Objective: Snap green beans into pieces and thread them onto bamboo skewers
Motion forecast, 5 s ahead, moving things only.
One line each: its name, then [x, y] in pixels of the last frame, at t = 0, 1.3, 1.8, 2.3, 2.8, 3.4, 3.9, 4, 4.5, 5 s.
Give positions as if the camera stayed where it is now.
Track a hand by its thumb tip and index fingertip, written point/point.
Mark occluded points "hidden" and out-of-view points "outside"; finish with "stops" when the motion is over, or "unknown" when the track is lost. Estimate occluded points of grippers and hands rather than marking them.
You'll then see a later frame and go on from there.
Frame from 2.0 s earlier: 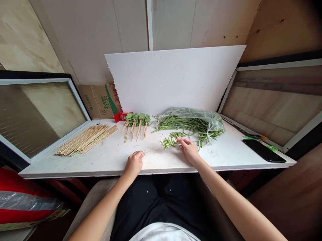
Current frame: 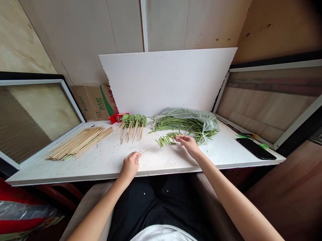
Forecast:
right hand: [177, 138]/[175, 137] [178, 137]/[176, 138] [178, 138]/[176, 137] [177, 138]/[175, 138] [178, 138]/[176, 138] [176, 138]/[174, 139] [174, 141]/[173, 142] stops

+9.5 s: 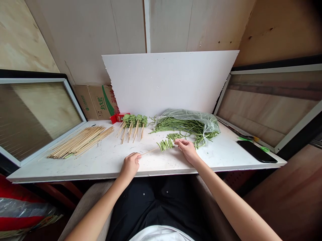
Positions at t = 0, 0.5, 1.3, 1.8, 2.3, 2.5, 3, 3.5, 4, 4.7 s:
short green bean piece: hidden hidden hidden [173, 143] [179, 139] [178, 140] stops

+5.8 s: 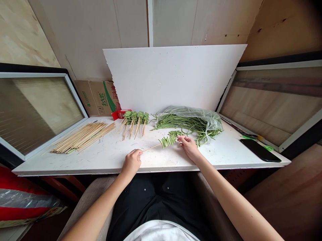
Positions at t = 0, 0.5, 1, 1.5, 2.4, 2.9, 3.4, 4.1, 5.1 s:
bamboo skewer with green bean pieces: [162, 143] [162, 143] [163, 143] [147, 139] [138, 144] [138, 144] [138, 144] [138, 144] [124, 118]
left hand: [137, 156]/[143, 155] [137, 156]/[143, 155] [138, 155]/[143, 155] [124, 148]/[129, 150] [173, 188]/[175, 190] unknown

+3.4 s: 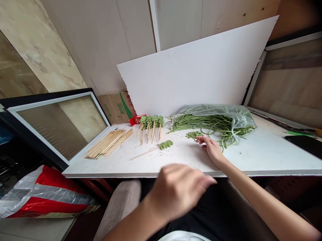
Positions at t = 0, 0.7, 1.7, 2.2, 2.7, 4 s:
bamboo skewer with green bean pieces: [155, 149] [156, 149] [140, 125] [145, 124] stops
left hand: [162, 190]/[160, 183] [135, 159]/[136, 164] [131, 136]/[133, 139] [143, 131]/[144, 133] [144, 134]/[145, 136] [148, 133]/[148, 134]
right hand: [204, 135]/[196, 138] [203, 136]/[196, 139] [200, 137]/[195, 141] stops

